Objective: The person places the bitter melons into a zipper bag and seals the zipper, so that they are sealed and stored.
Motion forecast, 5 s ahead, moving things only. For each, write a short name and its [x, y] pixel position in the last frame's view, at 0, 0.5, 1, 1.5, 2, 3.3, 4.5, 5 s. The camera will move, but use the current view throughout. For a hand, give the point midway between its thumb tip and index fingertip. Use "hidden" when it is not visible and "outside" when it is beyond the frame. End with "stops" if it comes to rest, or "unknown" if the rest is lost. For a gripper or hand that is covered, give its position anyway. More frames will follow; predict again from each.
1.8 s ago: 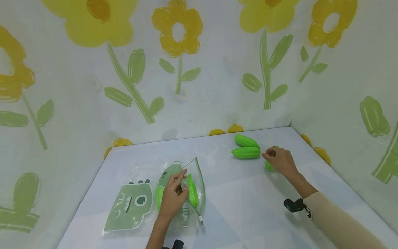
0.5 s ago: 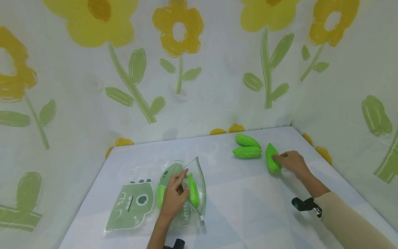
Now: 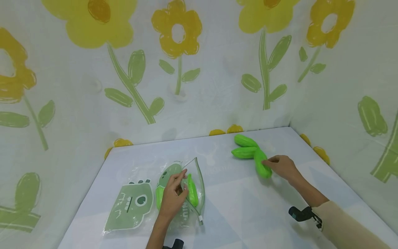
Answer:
green bitter melon: [262, 164] [252, 168] [237, 173] [221, 182] [208, 187] [194, 189] [191, 193] [191, 193]
right hand: [265, 163] [254, 167] [239, 173] [223, 182] [209, 187] [194, 189] [200, 185] [229, 165]

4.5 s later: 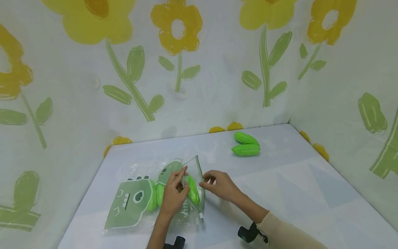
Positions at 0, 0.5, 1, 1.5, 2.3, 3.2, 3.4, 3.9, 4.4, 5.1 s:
green bitter melon: [246, 150] [246, 150] [243, 151] [244, 150] [243, 149] [238, 158] [235, 162] [223, 173] [215, 178] [205, 184]
right hand: [200, 182] [230, 162] [242, 151] [244, 148] [246, 149] [240, 161] [237, 164] [224, 175] [216, 180] [204, 185]

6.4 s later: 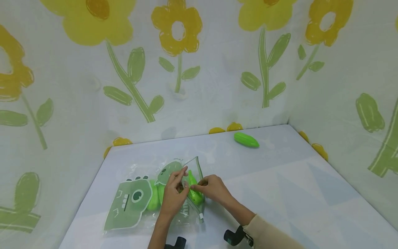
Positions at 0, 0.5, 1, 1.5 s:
right hand: [193, 189] [189, 188] [195, 184] [218, 162]

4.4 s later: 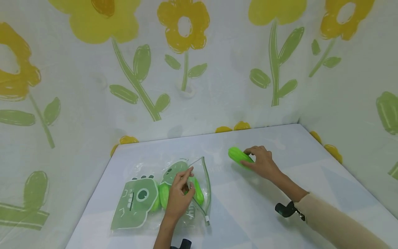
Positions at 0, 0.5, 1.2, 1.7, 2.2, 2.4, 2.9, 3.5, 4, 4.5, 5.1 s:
clear zipper bag with green dinosaur print: [162, 192] [161, 193] [161, 194] [161, 193] [162, 194] [162, 194] [162, 194] [161, 194] [161, 194] [163, 194] [179, 184]
green bitter melon: [197, 191] [197, 191] [197, 191] [197, 191] [197, 191] [197, 191] hidden hidden hidden hidden [206, 184]
green bitter melon: [241, 158] [231, 169] [215, 184] [208, 185] [205, 188] [205, 187] [201, 189] [196, 190] [196, 192] [196, 192] [210, 193]
green bitter melon: [164, 195] [164, 195] [164, 195] [164, 195] [164, 195] [164, 195] [164, 195] [164, 195] [164, 195] [164, 195] [182, 187]
green bitter melon: [155, 196] [155, 196] [155, 196] [155, 196] [155, 196] [155, 196] [155, 196] [155, 196] [155, 196] [155, 196] [171, 185]
left hand: [192, 176] [191, 176] [192, 176] [192, 176] [192, 176] [192, 177] [193, 177] [193, 177] [195, 179] [197, 179] [216, 223]
right hand: [242, 158] [231, 169] [215, 183] [208, 183] [206, 185] [205, 183] [200, 187] [195, 191] [208, 176] [204, 162] [217, 154]

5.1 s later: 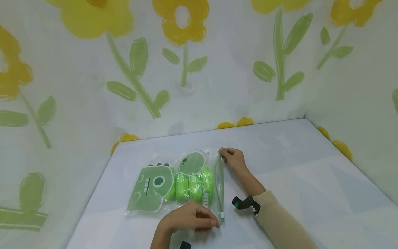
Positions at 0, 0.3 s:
clear zipper bag with green dinosaur print: [178, 184] [185, 178]
green bitter melon: [195, 187] [202, 182]
green bitter melon: [210, 193] [217, 188]
green bitter melon: [182, 187] [189, 180]
green bitter melon: [170, 186] [178, 180]

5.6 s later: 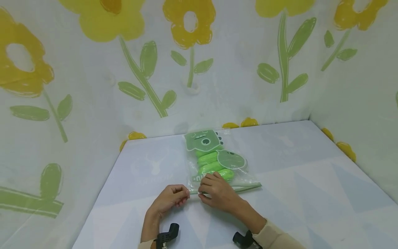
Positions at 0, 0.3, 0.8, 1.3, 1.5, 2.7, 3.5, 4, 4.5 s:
right hand: [198, 195] [200, 195] [205, 196] [209, 196] [210, 196] [219, 196] [224, 197] [228, 198] [232, 199]

